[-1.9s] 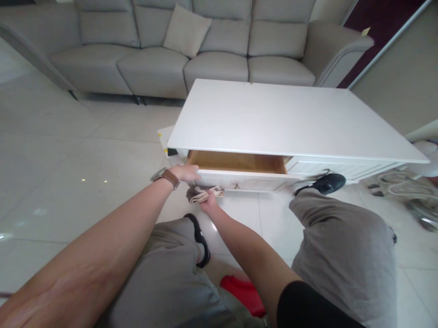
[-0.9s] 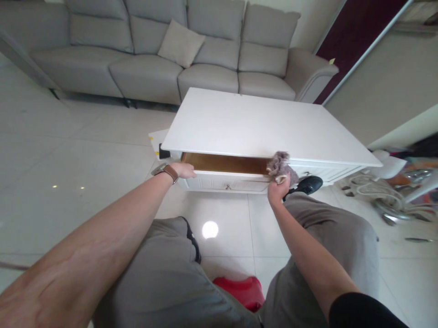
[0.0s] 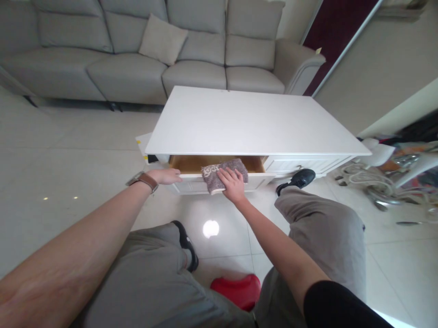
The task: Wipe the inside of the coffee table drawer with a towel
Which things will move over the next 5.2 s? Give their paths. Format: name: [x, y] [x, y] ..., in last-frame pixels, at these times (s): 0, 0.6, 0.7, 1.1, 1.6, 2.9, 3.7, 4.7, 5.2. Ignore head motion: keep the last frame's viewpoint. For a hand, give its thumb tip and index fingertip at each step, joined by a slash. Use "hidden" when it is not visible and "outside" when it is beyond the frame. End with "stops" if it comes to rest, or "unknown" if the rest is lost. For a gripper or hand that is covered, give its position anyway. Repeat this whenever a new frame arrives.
gray-brown patterned towel: [224, 175] [263, 169] stops
right hand: [226, 186]/[217, 173] [255, 182]/[258, 168] stops

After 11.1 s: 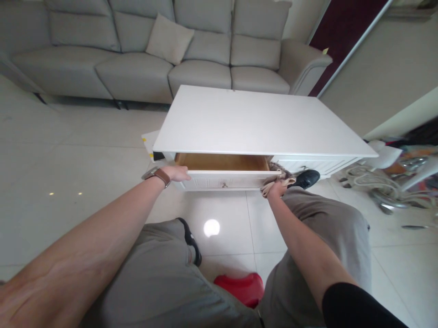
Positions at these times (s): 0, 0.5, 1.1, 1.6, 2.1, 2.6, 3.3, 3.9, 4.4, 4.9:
gray-brown patterned towel: [278, 179] [271, 169] [259, 170] [260, 170] [260, 170] [260, 170] [253, 170] [189, 174] [183, 191] [233, 193]
left hand: [191, 178]/[187, 174] [190, 177]/[187, 171] [192, 179]/[187, 173] [193, 179]/[188, 172] [192, 179]/[188, 173] [190, 178]/[186, 172] [189, 177]/[187, 171] [165, 149]/[160, 150] [177, 167]/[178, 161] [190, 175]/[191, 171]
right hand: [277, 177]/[279, 174] [262, 180]/[262, 166] [253, 179]/[250, 167] [255, 179]/[250, 167] [254, 180]/[250, 167] [254, 180]/[250, 168] [249, 180]/[243, 168] [189, 186]/[178, 182] [185, 202]/[187, 205] [232, 200]/[234, 202]

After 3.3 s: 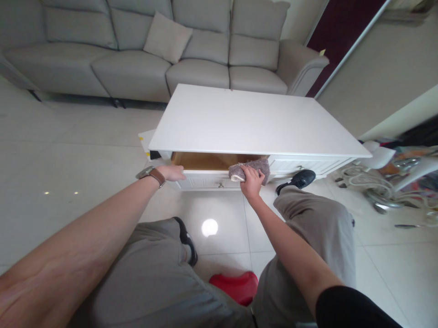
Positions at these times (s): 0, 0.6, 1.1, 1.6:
gray-brown patterned towel: [249, 170] [185, 174] [180, 191] [230, 193]
left hand: [186, 177]/[183, 171] [161, 149]/[157, 150] [174, 167]/[175, 161] [186, 175]/[188, 171]
right hand: [245, 180]/[240, 168] [186, 185]/[175, 182] [182, 202]/[184, 205] [229, 200]/[231, 202]

